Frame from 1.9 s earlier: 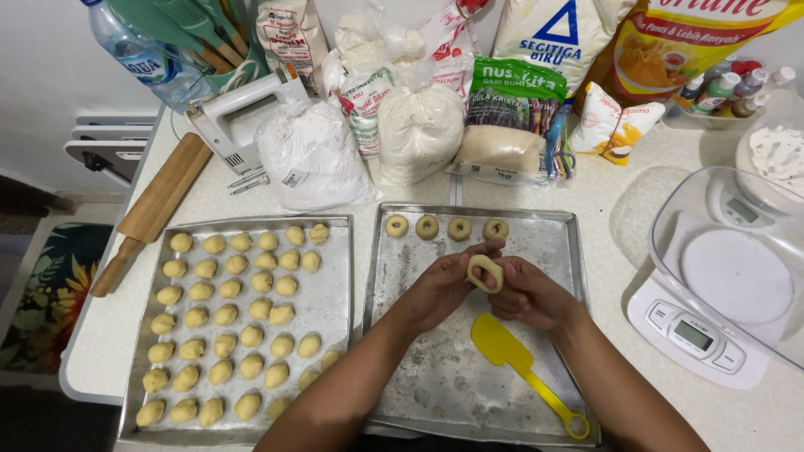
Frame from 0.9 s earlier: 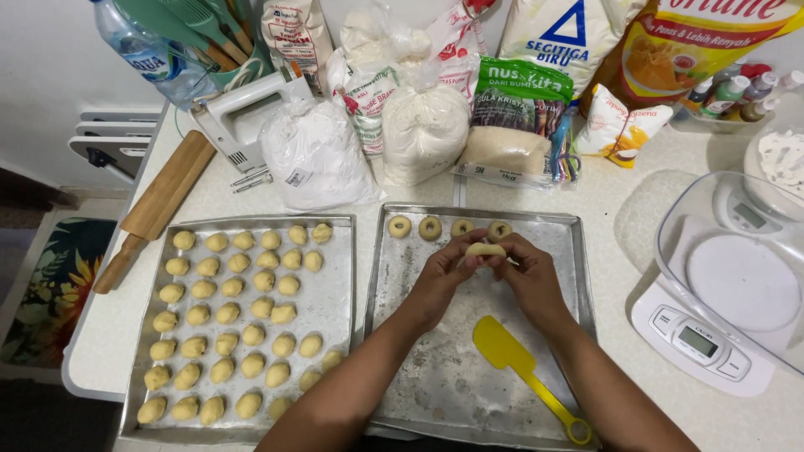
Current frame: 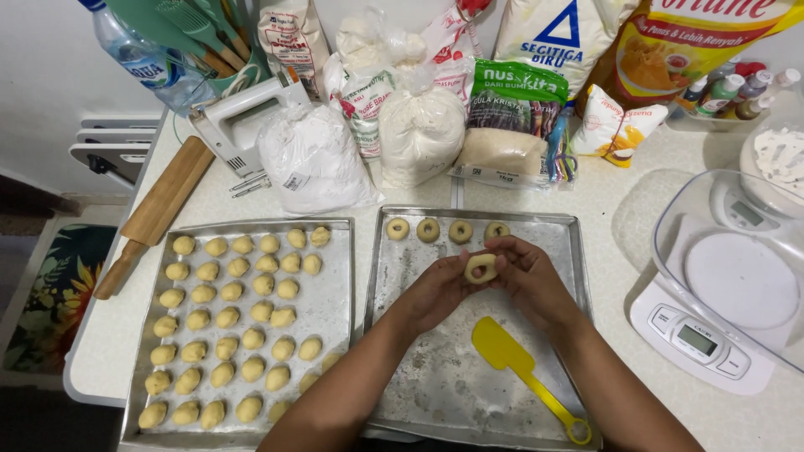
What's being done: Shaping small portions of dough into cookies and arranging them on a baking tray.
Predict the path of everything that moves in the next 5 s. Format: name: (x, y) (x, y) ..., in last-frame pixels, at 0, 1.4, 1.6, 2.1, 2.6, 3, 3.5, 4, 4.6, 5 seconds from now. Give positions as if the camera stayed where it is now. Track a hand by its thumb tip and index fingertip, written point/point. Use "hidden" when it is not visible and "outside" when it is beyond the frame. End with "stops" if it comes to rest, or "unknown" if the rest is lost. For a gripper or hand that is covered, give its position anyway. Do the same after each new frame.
pale yellow dough piece: (481, 269) (482, 264) (487, 264) (493, 266) (485, 275) (487, 284) (491, 272) (481, 272) (482, 289) (492, 290)
left hand: (471, 246)/(496, 261) (476, 259)/(485, 269) (484, 264)/(490, 279) (482, 261)/(494, 281) (473, 252)/(490, 280) (482, 265)/(488, 299) (481, 265)/(484, 290) (474, 243)/(491, 278) (487, 264)/(478, 301) (491, 270)/(492, 301)
right hand: (494, 253)/(481, 242) (482, 267)/(475, 277) (488, 264)/(482, 277) (496, 262)/(495, 269) (510, 241)/(489, 283) (492, 258)/(489, 291) (499, 254)/(497, 287) (496, 251)/(496, 285) (490, 273)/(492, 303) (483, 270)/(501, 297)

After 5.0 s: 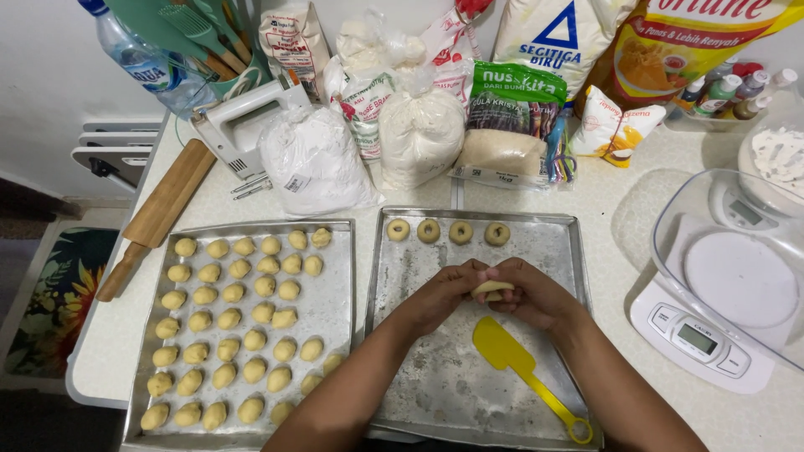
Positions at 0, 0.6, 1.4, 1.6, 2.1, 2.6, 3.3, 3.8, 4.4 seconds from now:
pale yellow dough piece: (492, 289) (478, 262) (482, 256) (479, 253) (478, 264) (472, 263) (478, 254) (473, 263) (471, 262)
left hand: (491, 269)/(492, 300) (468, 250)/(482, 267) (476, 251)/(488, 260) (468, 246)/(485, 256) (455, 236)/(475, 269) (461, 239)/(475, 265) (462, 245)/(479, 264) (459, 243)/(470, 270) (458, 240)/(473, 272)
right hand: (483, 269)/(501, 296) (491, 251)/(484, 275) (487, 259)/(481, 257) (480, 258)/(478, 248) (489, 249)/(482, 249) (481, 264)/(472, 242) (471, 274)/(481, 227) (473, 272)/(472, 239) (491, 250)/(473, 241)

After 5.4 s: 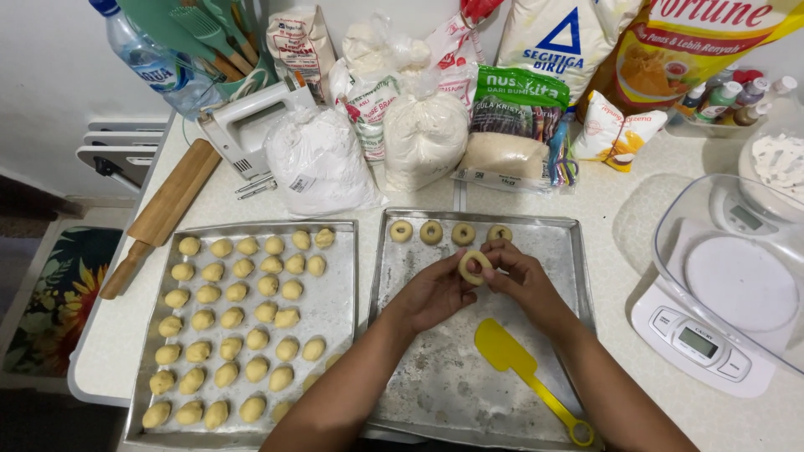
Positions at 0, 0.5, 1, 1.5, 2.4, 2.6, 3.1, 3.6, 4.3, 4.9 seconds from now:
pale yellow dough piece: (475, 266) (481, 261) (519, 231) (529, 241) stops
pale yellow dough piece: (317, 266) (317, 266) (317, 266) (317, 266) (317, 266) (317, 266) (383, 242) (491, 261) (482, 255) (485, 261)
left hand: (466, 242)/(475, 262) (464, 247)/(479, 262) (468, 254)/(475, 248) (468, 261)/(476, 261) (307, 216)/(315, 210) (309, 274)/(310, 247) (390, 247)/(379, 235) (477, 255)/(481, 261) (486, 259)/(480, 249) (475, 255)/(480, 257)
right hand: (481, 268)/(475, 272) (497, 255)/(485, 250) (528, 235)/(528, 225) (539, 239)/(538, 236) (521, 246)/(539, 232) (523, 242)/(540, 230) (525, 237)/(534, 223) (481, 271)/(483, 243) (479, 272)/(483, 235) (484, 268)/(481, 243)

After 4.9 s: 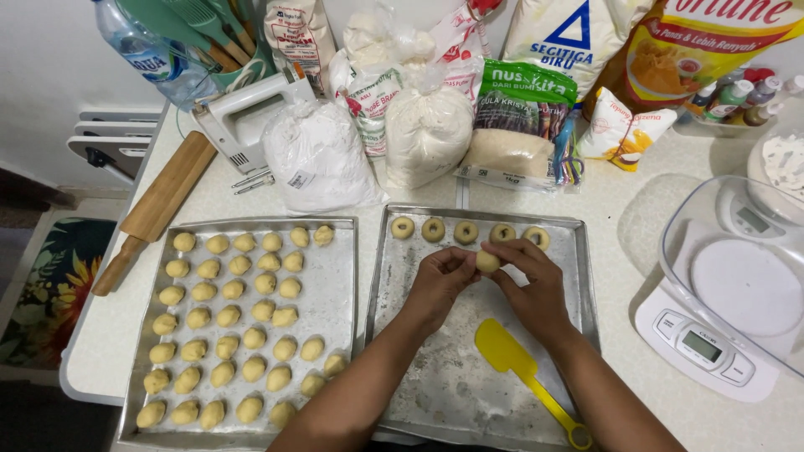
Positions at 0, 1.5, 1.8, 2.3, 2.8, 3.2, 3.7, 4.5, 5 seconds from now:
pale yellow dough piece: (487, 261) (473, 261) (469, 255) (480, 261) (479, 254) (491, 256) (496, 258) (486, 264) (486, 267)
left hand: (477, 254)/(481, 256) (471, 263)/(483, 264) (468, 255)/(478, 259) (489, 261)/(486, 263) (485, 254)/(488, 259) (496, 261)/(499, 267) (487, 258)/(503, 269) (470, 246)/(494, 253) (479, 249)/(493, 254)
right hand: (486, 268)/(483, 243) (473, 279)/(477, 239) (482, 271)/(482, 240) (485, 260)/(478, 250) (484, 259)/(473, 259) (493, 253)/(480, 254) (497, 261)/(491, 273) (501, 261)/(494, 282) (487, 260)/(485, 252)

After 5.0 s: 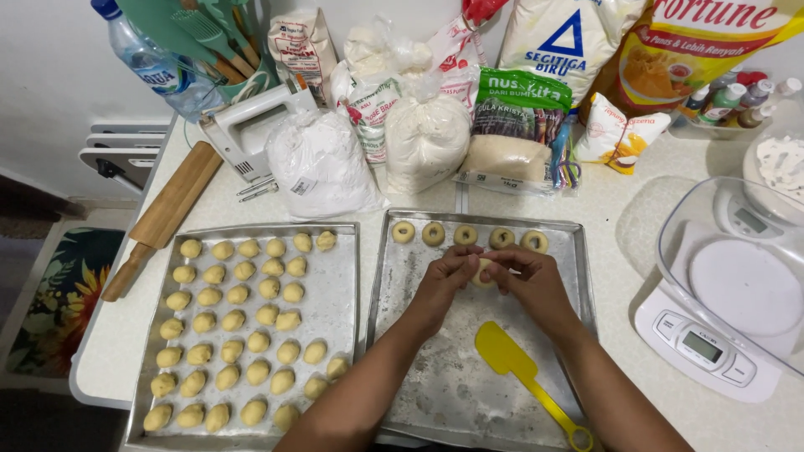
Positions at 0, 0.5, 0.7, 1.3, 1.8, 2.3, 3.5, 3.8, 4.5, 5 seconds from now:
right hand: (485, 264)/(483, 256) (490, 258)/(478, 249) (490, 260)/(480, 251) (485, 260)/(473, 270) (491, 278)/(488, 286) (496, 285)/(490, 296) (511, 260)/(497, 242) (487, 265)/(476, 255) (490, 261)/(481, 264) (495, 256)/(480, 259)

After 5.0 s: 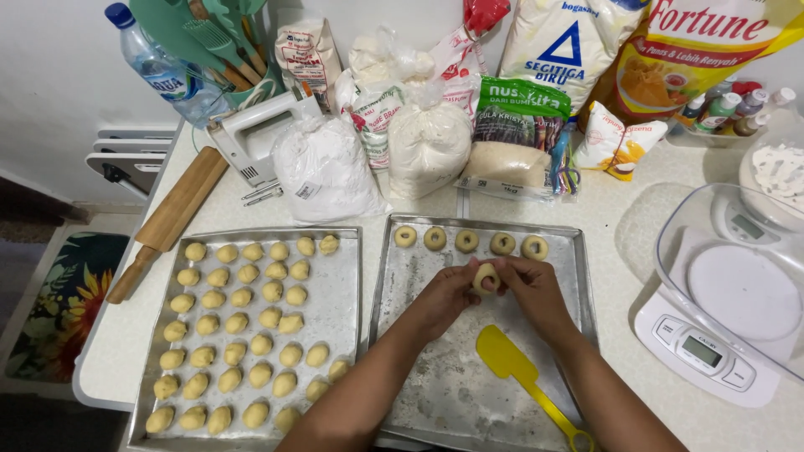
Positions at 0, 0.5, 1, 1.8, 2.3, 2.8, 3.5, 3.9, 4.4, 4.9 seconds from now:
pale yellow dough piece: (487, 279) (482, 276) (481, 269) (479, 273) (489, 265) (483, 270) (482, 270) (488, 260) (481, 270) (481, 269)
left hand: (480, 258)/(497, 275) (474, 254)/(492, 277) (471, 248)/(491, 273) (467, 254)/(477, 276) (465, 249)/(482, 272) (476, 254)/(477, 279) (470, 250)/(487, 272) (483, 260)/(488, 273) (462, 249)/(482, 274) (469, 250)/(486, 271)
right hand: (496, 259)/(482, 263) (492, 264)/(480, 257) (488, 262)/(476, 257) (485, 275)/(478, 290) (494, 266)/(488, 256) (486, 274)/(499, 235) (486, 268)/(484, 251) (492, 265)/(493, 250) (490, 266)/(483, 250) (486, 269)/(487, 242)

